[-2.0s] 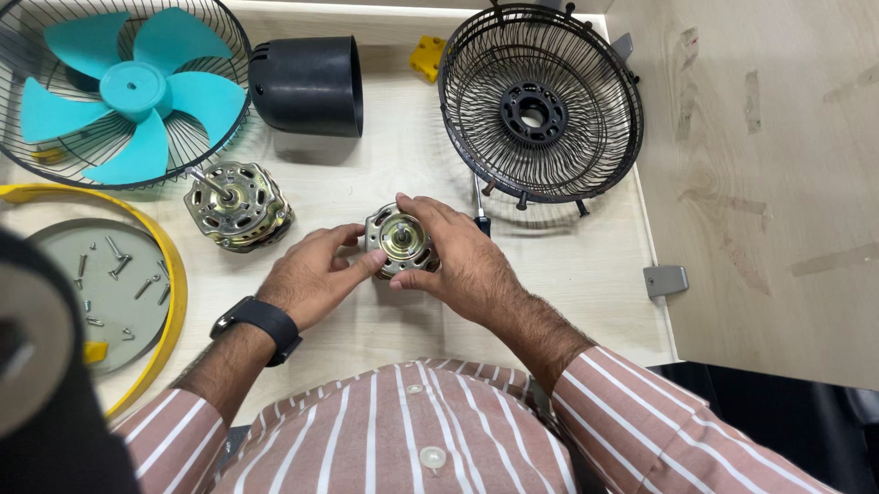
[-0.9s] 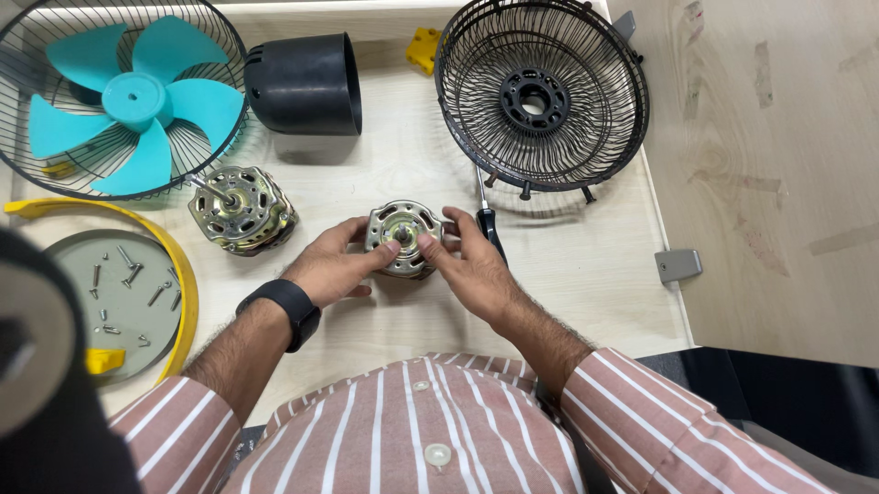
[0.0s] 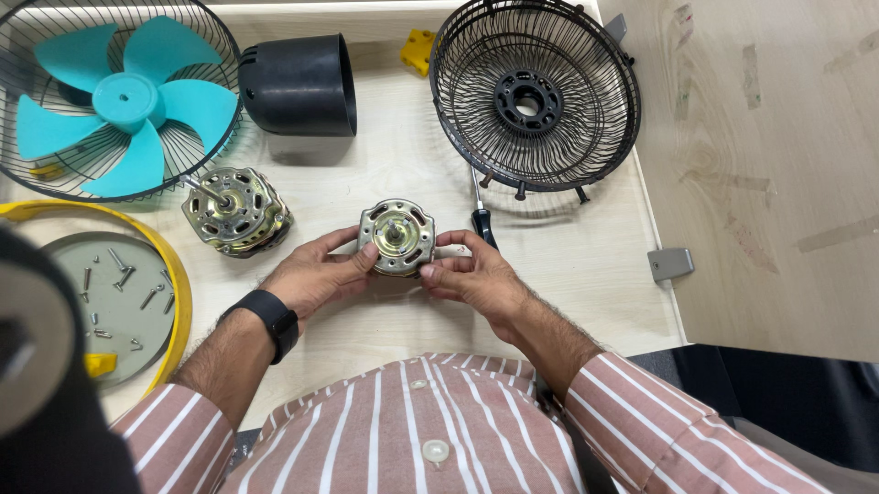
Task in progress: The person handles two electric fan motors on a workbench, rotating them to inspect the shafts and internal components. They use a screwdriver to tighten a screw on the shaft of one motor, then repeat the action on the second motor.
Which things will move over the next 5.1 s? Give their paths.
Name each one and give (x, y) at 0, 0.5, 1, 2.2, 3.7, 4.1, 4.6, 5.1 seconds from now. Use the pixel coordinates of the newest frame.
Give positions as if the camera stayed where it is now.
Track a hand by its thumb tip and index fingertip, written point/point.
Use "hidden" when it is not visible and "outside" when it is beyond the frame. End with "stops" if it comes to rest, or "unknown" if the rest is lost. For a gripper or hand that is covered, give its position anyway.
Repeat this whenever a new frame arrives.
left hand: (372, 248)/(361, 233) (372, 272)/(368, 242) (371, 275)/(367, 263) (373, 267)/(360, 231) (361, 233)/(368, 227) (377, 227)/(362, 224) (366, 220)/(355, 218) (367, 223)/(365, 217)
right hand: (428, 269)/(434, 246) (429, 268)/(435, 253) (425, 266)/(434, 255) (393, 282)/(411, 195) (399, 279)/(404, 197) (404, 269)/(442, 219) (412, 237)/(425, 220) (420, 235)/(438, 220)

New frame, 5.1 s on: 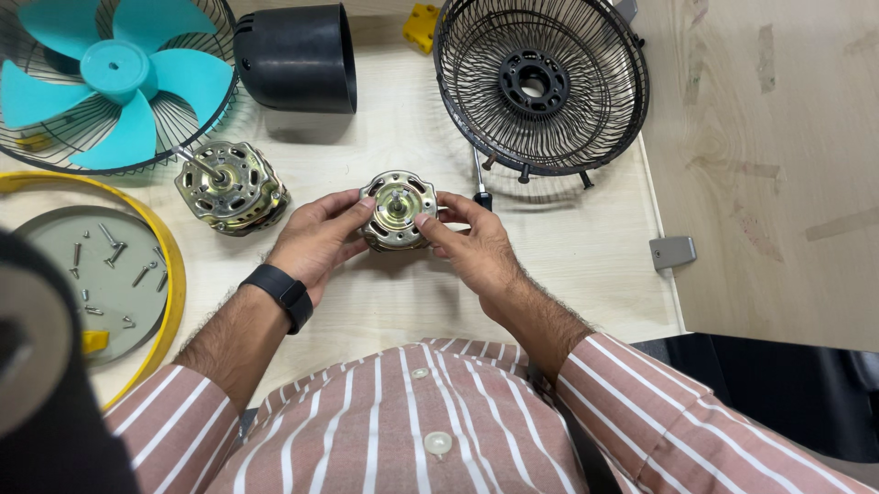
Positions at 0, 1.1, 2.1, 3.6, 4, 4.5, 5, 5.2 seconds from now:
left hand: (367, 204)/(364, 199) (392, 225)/(394, 188) (393, 232)/(393, 197) (389, 224)/(380, 171) (361, 202)/(351, 156) (401, 227)/(399, 190) (382, 238)/(375, 178) (351, 246)/(354, 186)
right hand: (421, 217)/(439, 202) (403, 202)/(406, 193) (404, 208)/(409, 198) (405, 215)/(402, 201) (412, 211)/(406, 199) (416, 217)/(416, 192) (415, 232)/(412, 188) (416, 250)/(422, 189)

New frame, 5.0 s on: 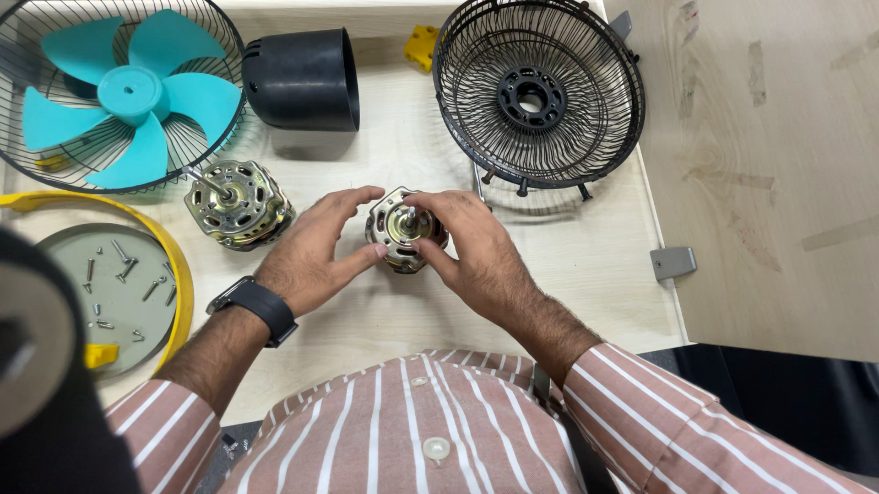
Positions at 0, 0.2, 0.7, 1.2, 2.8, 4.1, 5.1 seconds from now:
left hand: (383, 252)/(376, 193) (353, 260)/(356, 202) (329, 278)/(327, 213) (332, 268)/(326, 211) unknown
right hand: (416, 246)/(412, 203) (417, 263)/(422, 204) (440, 273)/(449, 206) (438, 278)/(443, 214) (430, 273)/(436, 213) (392, 275)/(430, 190) (391, 231)/(393, 217)

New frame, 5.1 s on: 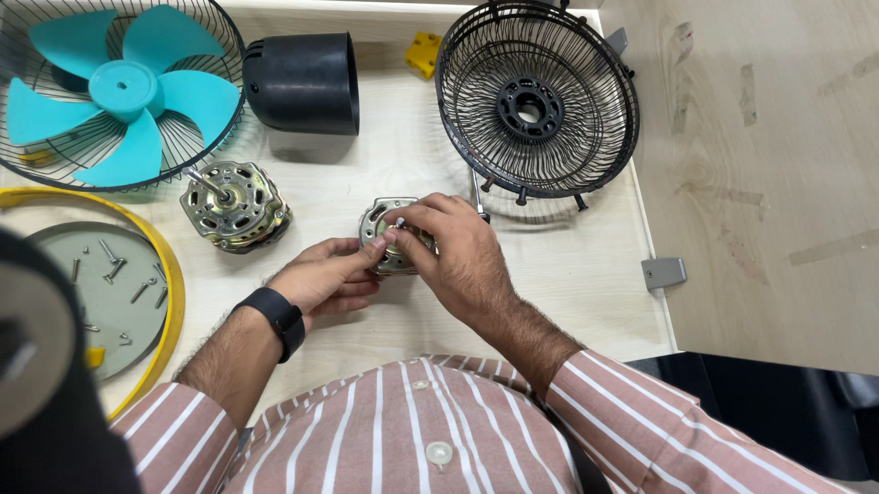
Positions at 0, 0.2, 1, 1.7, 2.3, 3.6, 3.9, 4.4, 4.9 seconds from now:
metal fan motor with shaft: (396, 236) (396, 238) (393, 240) (381, 222) (382, 230) stops
left hand: (381, 240)/(365, 250) (375, 236)/(363, 248) (371, 230)/(358, 260) (365, 217)/(336, 224) (339, 214)/(354, 214) (244, 231)/(241, 233) (191, 213)/(200, 213) (233, 230)/(242, 247) (394, 248)/(351, 215)
right hand: (392, 235)/(394, 221) (391, 231)/(390, 218) (393, 234)/(395, 225) (421, 214)/(414, 208) (453, 238)/(436, 234) (448, 242)/(444, 246) (448, 244)/(444, 249) (452, 241)/(445, 246) (456, 239)/(445, 266)

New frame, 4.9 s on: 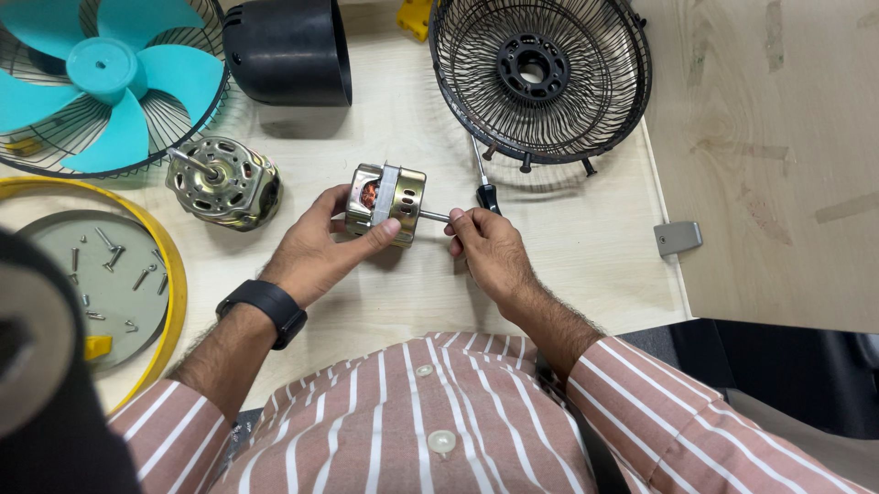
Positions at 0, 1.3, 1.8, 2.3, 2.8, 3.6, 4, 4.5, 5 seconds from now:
metal fan motor with shaft: (386, 204) (390, 220) (390, 220) (394, 216) (397, 209) (394, 204) (396, 196) stops
left hand: (394, 224)/(349, 191) (370, 217)/(355, 193) (362, 214)/(372, 217) (364, 213)/(359, 210) (373, 211)/(356, 206) (307, 248)/(317, 247) (377, 193)/(354, 178) (377, 206)/(360, 203) (363, 187)/(362, 192)
right hand: (459, 212)/(449, 241) (389, 220)/(397, 200) (393, 223)/(400, 202) (387, 256)/(396, 195) (401, 246)/(403, 189) (386, 243)/(413, 176) (399, 230)/(425, 152) (429, 214)/(435, 161) (439, 187)/(441, 188)

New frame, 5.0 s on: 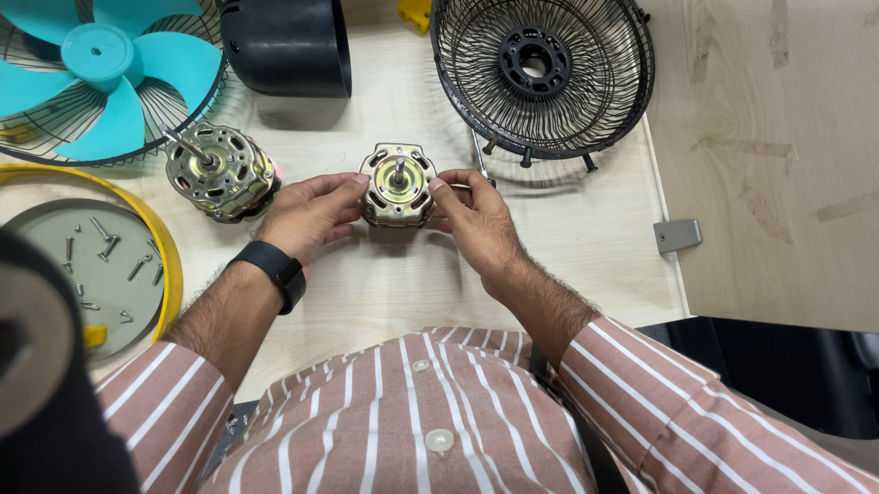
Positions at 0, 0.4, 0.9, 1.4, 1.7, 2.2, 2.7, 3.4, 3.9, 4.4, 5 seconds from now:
long silver screw: (108, 247) (108, 247) (108, 247) (108, 247) (108, 247) hidden hidden hidden (371, 175) (407, 190) hidden
left hand: (362, 179)/(360, 184) (365, 179)/(360, 182) (333, 224)/(341, 231) (125, 252)/(111, 236) (103, 244)/(90, 228) (115, 247)/(92, 243) (87, 217)/(76, 223) (222, 170)/(209, 150) (372, 188)/(363, 175) (398, 200)/(388, 185) (393, 187)/(373, 146)
right hand: (438, 180)/(440, 182) (434, 180)/(437, 182) (436, 181)/(437, 186) (439, 179)/(439, 187) (439, 181)/(437, 191) (439, 181)/(438, 191) (441, 180)/(438, 191) (440, 183)/(440, 187) (410, 190)/(418, 173) (419, 197)/(425, 188) (445, 174)/(444, 163)

